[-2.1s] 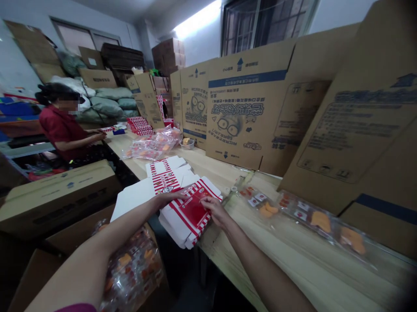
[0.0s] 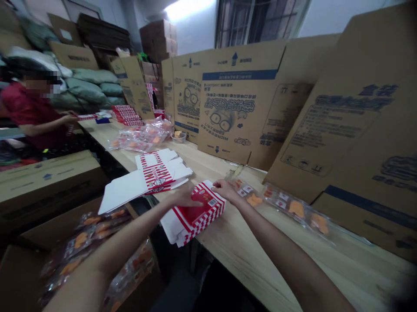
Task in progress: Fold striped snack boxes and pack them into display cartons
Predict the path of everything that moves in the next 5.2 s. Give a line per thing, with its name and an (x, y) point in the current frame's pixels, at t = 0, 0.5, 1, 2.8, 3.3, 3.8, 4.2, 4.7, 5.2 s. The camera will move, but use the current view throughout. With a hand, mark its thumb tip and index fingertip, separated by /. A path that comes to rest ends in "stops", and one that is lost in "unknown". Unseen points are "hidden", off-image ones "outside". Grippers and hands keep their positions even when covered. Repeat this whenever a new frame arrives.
red and white striped snack box: (194, 205) (199, 195) (218, 201) (298, 274) outside outside outside outside outside

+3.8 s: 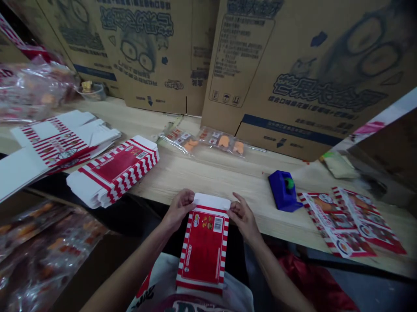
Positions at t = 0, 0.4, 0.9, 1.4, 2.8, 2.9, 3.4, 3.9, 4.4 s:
red and white striped snack box: (204, 245) (206, 245) (206, 244) (208, 244) (215, 239) (215, 240) (202, 232) (195, 218) (190, 189)
left hand: (199, 204)/(197, 196) (200, 203)/(199, 208) (202, 203)/(200, 204) (201, 203)/(200, 207) (212, 206)/(208, 203) (213, 203)/(208, 199) (231, 200)/(227, 200) (211, 194)/(211, 195) (175, 188)/(167, 176)
right hand: (228, 209)/(228, 196) (225, 212)/(224, 212) (224, 208)/(223, 207) (227, 209)/(228, 213) (301, 205)/(297, 206) (299, 209)/(295, 210) (242, 210)/(244, 217) (218, 204)/(211, 192) (222, 140)/(220, 142)

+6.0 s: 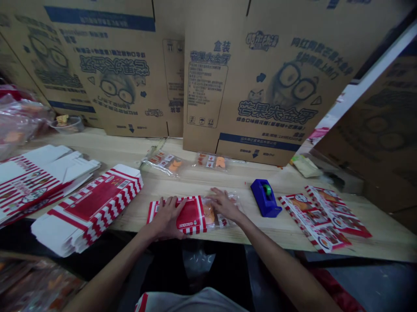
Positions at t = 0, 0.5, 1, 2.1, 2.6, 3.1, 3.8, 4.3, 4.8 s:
red and white striped snack box: (179, 215) (184, 213) (208, 264) (207, 273) (206, 276) (207, 273) (214, 276) (214, 277) (220, 273)
clear plastic snack packet: (218, 211) (211, 207) hidden hidden hidden hidden hidden hidden hidden
left hand: (182, 237)/(185, 199) (196, 229)/(190, 195) (196, 238)/(192, 215) (198, 231)/(195, 241) (198, 237)/(198, 240) (198, 230)/(194, 232) (207, 234)/(210, 236) (208, 236)/(213, 235) (213, 237)/(214, 233)
right hand: (214, 201)/(208, 198) (212, 217)/(217, 205) (226, 234)/(230, 222) (223, 234)/(223, 232) (223, 238)/(218, 238) (218, 230)/(222, 231) (227, 238)/(230, 233) (227, 242)/(226, 243) (231, 238)/(232, 244)

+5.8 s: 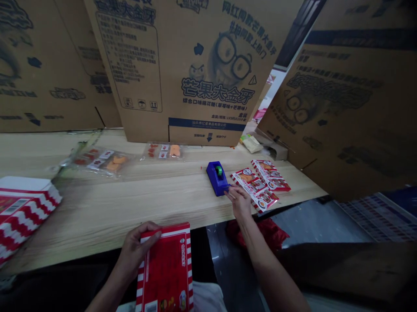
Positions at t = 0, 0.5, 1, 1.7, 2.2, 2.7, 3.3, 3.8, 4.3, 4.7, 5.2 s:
red and white striped snack box: (165, 270) (174, 279) (172, 284) (187, 258) (274, 159) (259, 176) stops
red and white striped snack box: (14, 206) (14, 206) (14, 206) (14, 206) (14, 206) outside (123, 240) (113, 237) (131, 230) (142, 262) (142, 275)
left hand: (161, 232)/(157, 236) (172, 231)/(169, 235) (178, 234)/(177, 237) (143, 236)/(146, 210) unknown
right hand: (230, 188)/(230, 190) (206, 209)/(208, 213) (185, 242)/(189, 233) (200, 236)/(204, 234) (287, 174)/(290, 173) (227, 178)/(228, 172) (150, 209)/(153, 206) (142, 204)/(147, 201) (148, 231)/(149, 218) (165, 237)/(166, 238) (169, 222)/(169, 217)

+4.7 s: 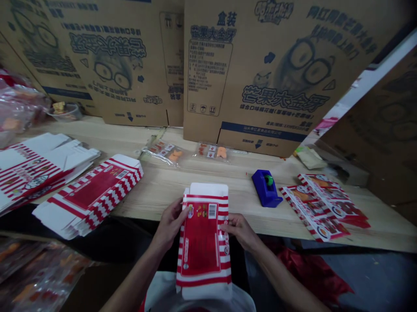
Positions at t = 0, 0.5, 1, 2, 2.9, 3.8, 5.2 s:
red and white striped snack box: (205, 240) (201, 250) (201, 255) (208, 257) (228, 246) (191, 217) (181, 197)
clear plastic snack packet: (212, 152) (212, 152) (212, 152) (212, 152) (212, 152) (212, 152) (230, 204)
left hand: (191, 210)/(193, 202) (190, 213)/(193, 207) (193, 215)/(191, 215) (197, 217)/(196, 219) (209, 206)/(204, 205) (187, 189)/(187, 191) (187, 214)/(188, 185)
right hand: (218, 227)/(216, 228) (220, 215)/(218, 211) (219, 216)/(215, 215) (226, 218)/(225, 213) (280, 206)/(278, 210) unknown

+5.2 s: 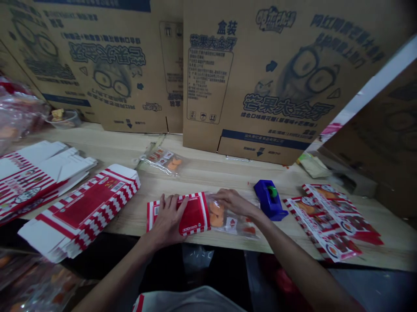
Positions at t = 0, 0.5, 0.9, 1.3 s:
red and white striped snack box: (178, 215) (184, 221) (196, 235) (208, 281)
clear plastic snack packet: (231, 218) (224, 212) hidden hidden
left hand: (185, 231)/(186, 198) (191, 241)/(190, 205) (202, 238)/(185, 205) (200, 256)/(196, 226)
right hand: (217, 200)/(209, 198) (231, 201)/(232, 195) (218, 226)/(230, 223) (228, 246)/(228, 232)

